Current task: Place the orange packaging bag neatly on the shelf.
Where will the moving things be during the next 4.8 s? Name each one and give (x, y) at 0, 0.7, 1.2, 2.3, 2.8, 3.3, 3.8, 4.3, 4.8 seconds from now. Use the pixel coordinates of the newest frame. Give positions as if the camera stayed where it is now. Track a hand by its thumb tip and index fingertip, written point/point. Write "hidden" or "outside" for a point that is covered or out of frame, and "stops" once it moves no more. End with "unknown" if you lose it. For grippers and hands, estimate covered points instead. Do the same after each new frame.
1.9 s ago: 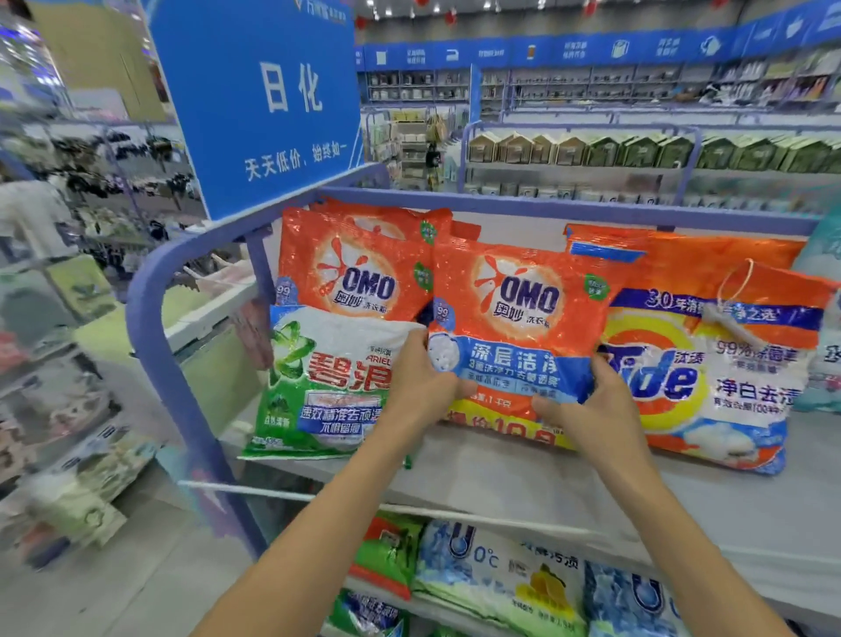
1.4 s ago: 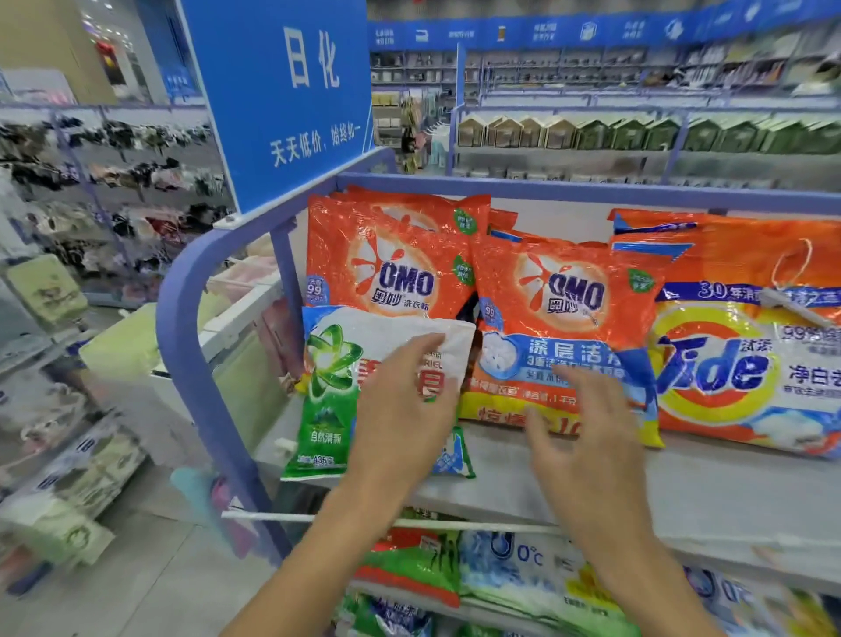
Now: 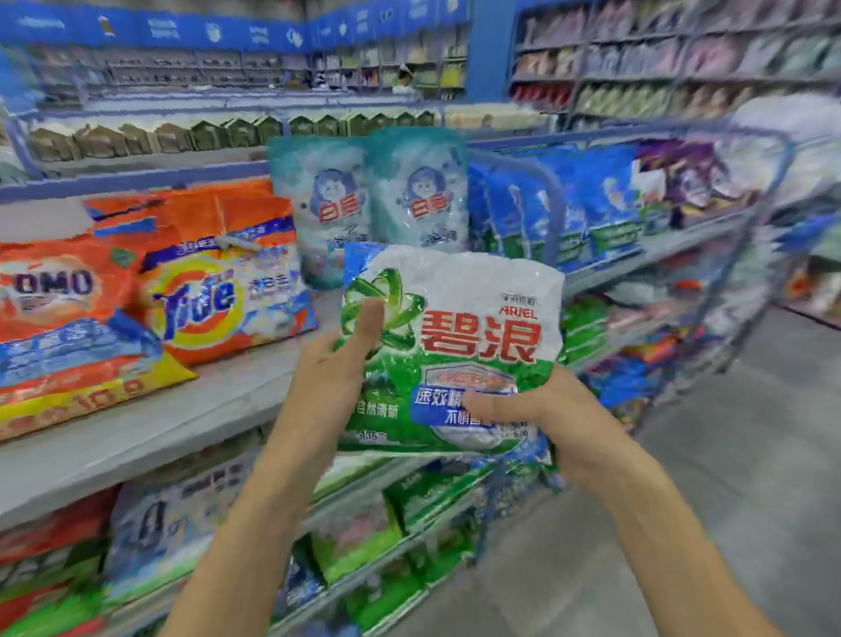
green and white Ariel detergent bag: (449, 352) (794, 295) outside (834, 188) (776, 203) (724, 201) (654, 199) (662, 205) (663, 204)
left hand: (387, 298)/(399, 322) (795, 315)/(791, 297) outside outside/(796, 186) (810, 164)/(756, 197) (757, 172)/(704, 191) (657, 184)/(654, 187) (664, 204)/(642, 208) (659, 226)/(654, 211)
right hand: (456, 418)/(464, 362) (838, 299)/(822, 296) outside outside (802, 181)/(788, 185) (755, 177)/(757, 177) (674, 183)/(670, 182) (688, 212)/(680, 204) (677, 225)/(679, 211)

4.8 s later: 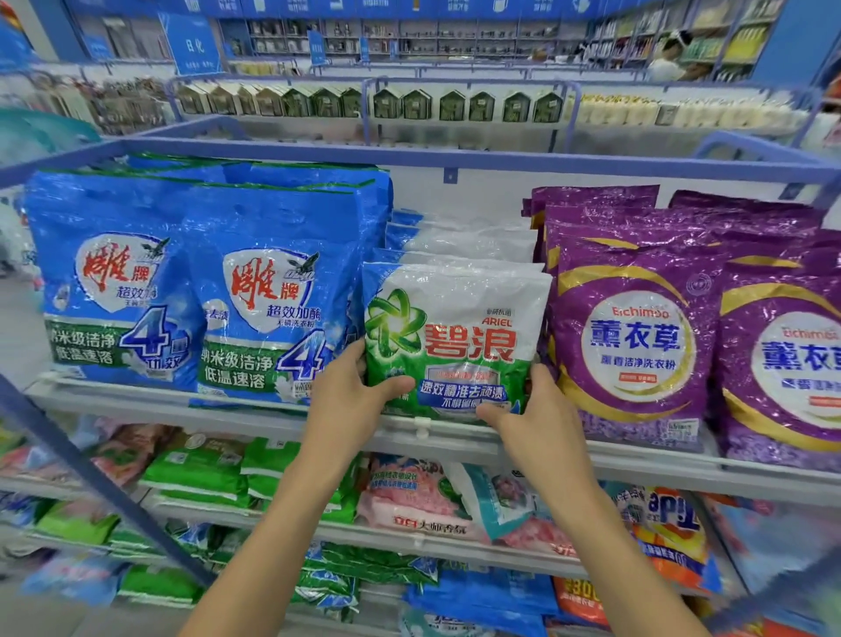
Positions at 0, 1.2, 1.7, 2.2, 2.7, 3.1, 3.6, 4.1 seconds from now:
green and white Ariel detergent bag: (452, 344) (332, 384) hidden hidden hidden hidden hidden hidden
left hand: (411, 384)/(395, 350) outside outside outside outside outside outside outside
right hand: (478, 403)/(502, 375) outside/(20, 560) outside outside outside outside outside outside

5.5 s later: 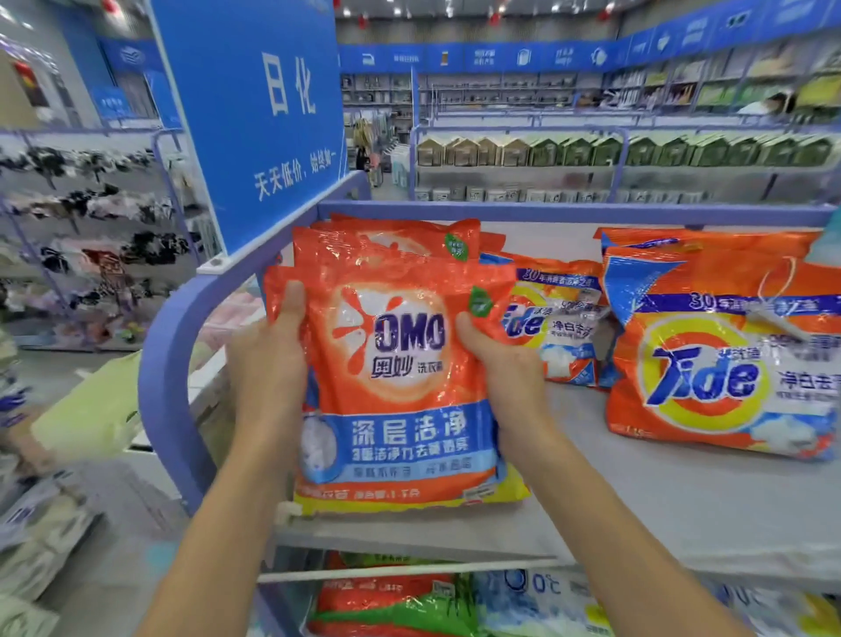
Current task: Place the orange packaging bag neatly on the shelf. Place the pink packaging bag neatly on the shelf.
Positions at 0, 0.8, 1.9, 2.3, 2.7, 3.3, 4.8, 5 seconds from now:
orange OMO detergent bag: (398, 381) (388, 390) (379, 370) (381, 363) (381, 365) (381, 365) hidden hidden
left hand: (305, 275)/(331, 307) (344, 359)/(320, 349) (367, 469)/(308, 379) (376, 466)/(325, 416) (405, 630)/(352, 557) outside outside outside/(825, 530)
right hand: (455, 316)/(444, 337) (418, 471)/(447, 380) (400, 503)/(439, 377) (409, 488)/(439, 416) (571, 636)/(565, 548) outside outside outside

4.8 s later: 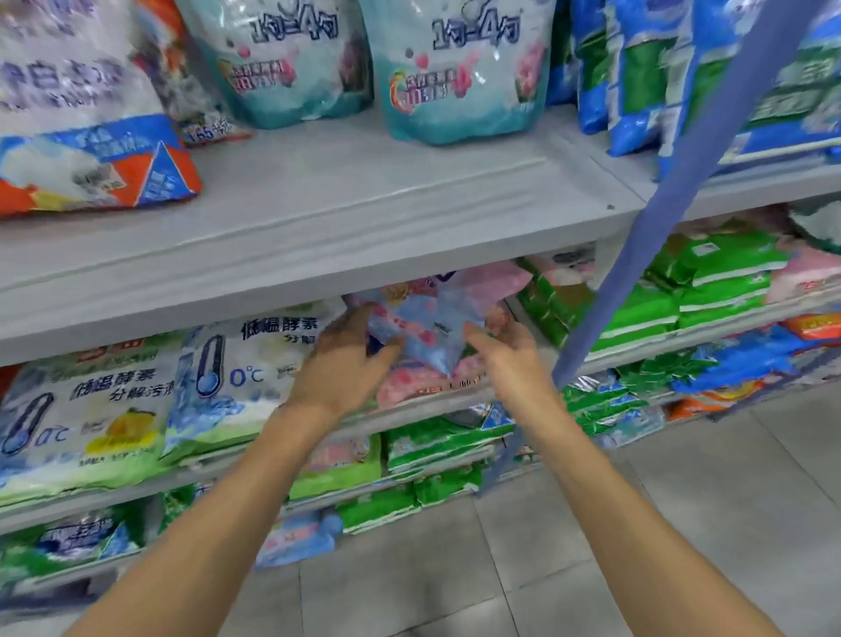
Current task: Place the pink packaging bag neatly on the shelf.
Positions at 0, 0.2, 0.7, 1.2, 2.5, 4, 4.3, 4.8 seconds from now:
pink and blue OMO detergent bag: (436, 315) (433, 303) (434, 307) (529, 426) outside outside outside outside
left hand: (402, 337)/(382, 318) (409, 310)/(371, 291) (410, 326)/(372, 293) (473, 419)/(478, 422) outside outside outside outside
right hand: (464, 325)/(480, 322) (440, 319)/(450, 328) (421, 333)/(434, 326) (568, 506)/(541, 432) outside outside outside outside

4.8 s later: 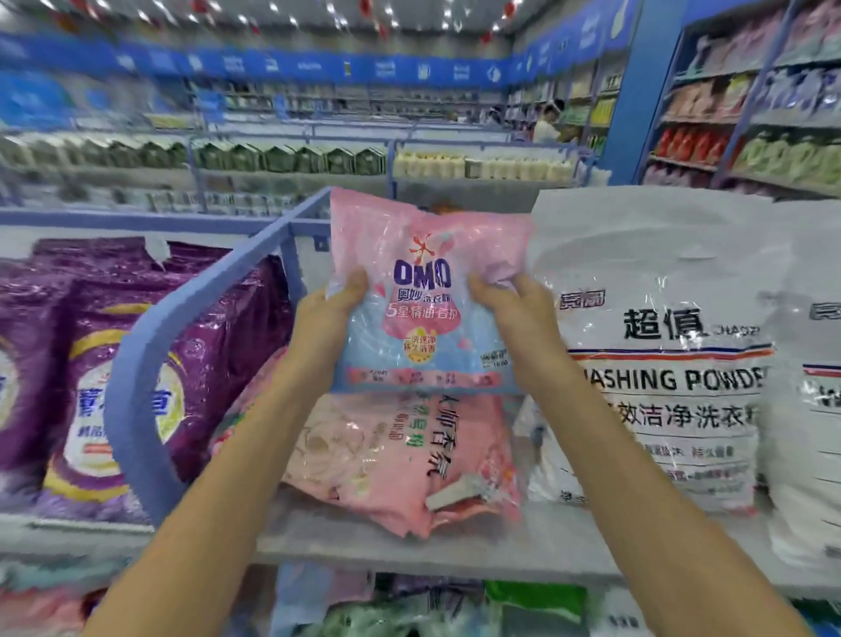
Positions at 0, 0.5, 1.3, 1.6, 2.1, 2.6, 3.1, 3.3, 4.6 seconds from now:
pink and blue OMO detergent bag: (426, 296) (420, 286) (408, 388) (408, 388) (408, 388) (408, 388) (408, 388) (408, 388) hidden
pink floral soap powder pouch with spout: (388, 447) (388, 447) (369, 438) (378, 441) (443, 496) (451, 536) (431, 531) (472, 543) outside
left hand: (366, 270)/(374, 287) (396, 304)/(377, 298) (338, 423)/(246, 406) (345, 435)/(256, 410) (387, 434)/(322, 399) (365, 460)/(296, 467) (401, 447)/(350, 404) (420, 438)/(379, 442) outside
right hand: (465, 275)/(470, 281) (451, 321)/(470, 313) (438, 420)/(453, 448) (461, 450)/(472, 453) (554, 515)/(550, 521) (529, 596)/(574, 531) (493, 559)/(551, 510) (537, 551)/(581, 483) outside

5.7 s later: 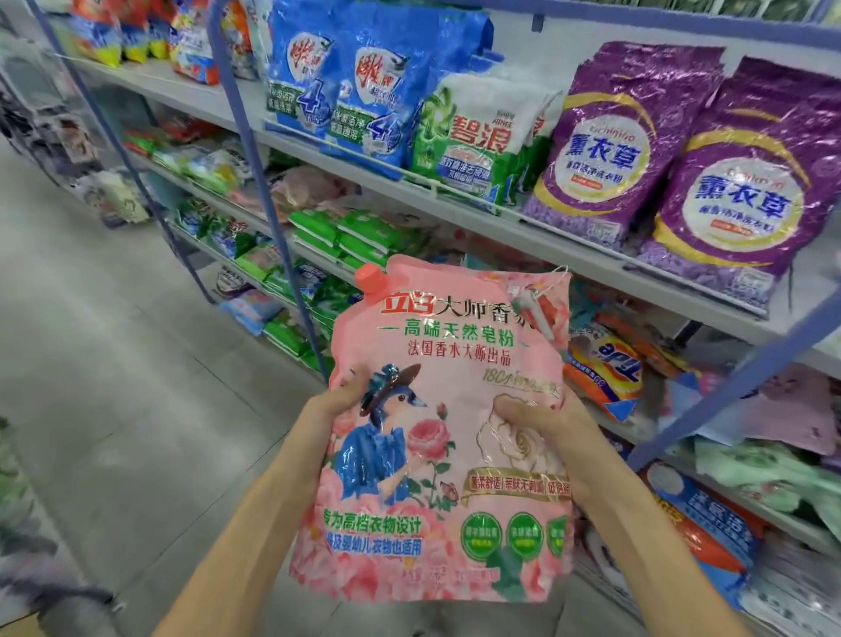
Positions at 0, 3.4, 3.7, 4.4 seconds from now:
pink floral soap powder pouch with spout: (444, 433) (460, 268) (459, 266) (448, 256)
left hand: (361, 372)/(378, 388) (445, 237)/(442, 241) (452, 241)/(457, 234) (435, 275)/(452, 241)
right hand: (489, 417)/(491, 381) (488, 253)/(485, 252) (479, 246)/(491, 257) (452, 290)/(491, 241)

